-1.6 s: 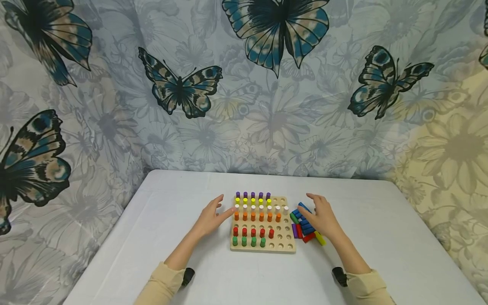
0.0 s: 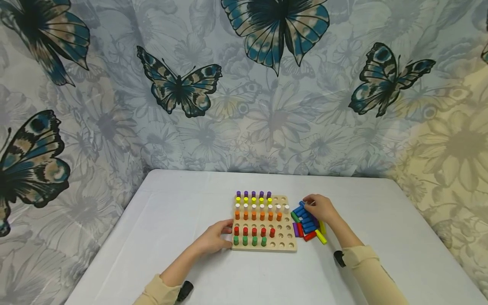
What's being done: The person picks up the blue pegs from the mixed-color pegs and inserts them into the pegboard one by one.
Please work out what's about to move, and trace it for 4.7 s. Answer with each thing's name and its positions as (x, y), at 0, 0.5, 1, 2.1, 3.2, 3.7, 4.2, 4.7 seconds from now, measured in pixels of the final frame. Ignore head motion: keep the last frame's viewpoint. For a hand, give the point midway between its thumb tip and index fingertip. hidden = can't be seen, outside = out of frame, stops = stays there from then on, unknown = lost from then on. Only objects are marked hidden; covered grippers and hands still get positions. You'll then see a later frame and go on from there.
blue peg: (303, 204) (301, 203) (302, 202) (305, 204) (267, 207) (252, 213) (243, 219) (241, 220)
right hand: (312, 205) (310, 204) (310, 203) (313, 204) (275, 208) (259, 214) (250, 219) (247, 220)

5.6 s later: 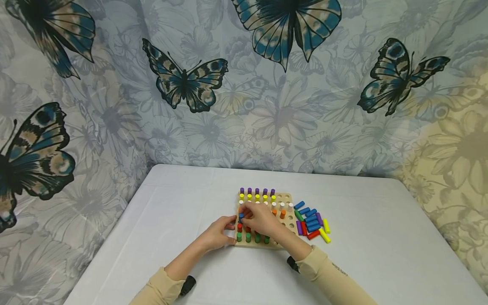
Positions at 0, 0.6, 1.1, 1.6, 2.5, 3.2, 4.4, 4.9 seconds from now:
right hand: (246, 219) (246, 220) (246, 220) (252, 217) (280, 213) (303, 218) (318, 229) (317, 232)

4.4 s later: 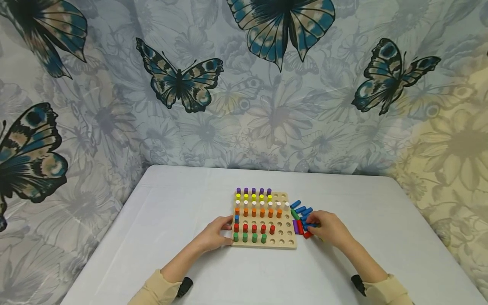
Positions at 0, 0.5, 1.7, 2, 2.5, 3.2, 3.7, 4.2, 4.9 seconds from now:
blue peg: (311, 225) (309, 226) (305, 220) (303, 218) (301, 217) (282, 217) (266, 214) (252, 215) (246, 218)
right hand: (314, 228) (313, 230) (312, 224) (311, 222) (308, 218) (288, 215) (274, 214) (259, 215) (253, 219)

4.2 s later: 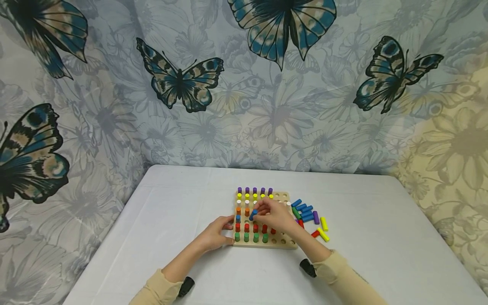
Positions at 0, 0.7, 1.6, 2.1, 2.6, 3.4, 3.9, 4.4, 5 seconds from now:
right hand: (260, 215) (254, 218) (254, 220) (261, 216) (274, 213) (298, 211) (310, 214) (313, 219) (314, 222)

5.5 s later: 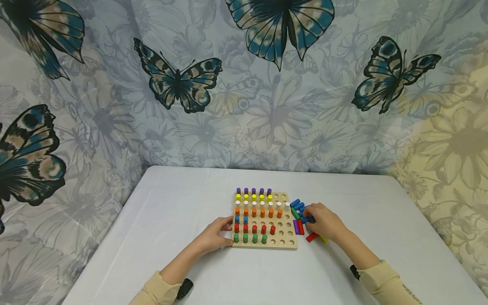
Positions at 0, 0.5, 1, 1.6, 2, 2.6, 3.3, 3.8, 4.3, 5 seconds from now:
blue peg: (309, 219) (309, 219) (303, 216) (294, 212) (286, 212) (271, 211) (261, 215) (256, 218) stops
right hand: (312, 223) (312, 223) (308, 219) (301, 214) (292, 213) (278, 213) (268, 216) (263, 219) stops

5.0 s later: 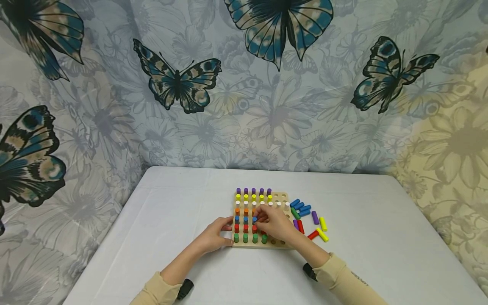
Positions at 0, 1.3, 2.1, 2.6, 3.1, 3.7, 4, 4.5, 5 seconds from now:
right hand: (261, 221) (274, 215) (296, 212) (307, 212) (309, 214) (310, 217) stops

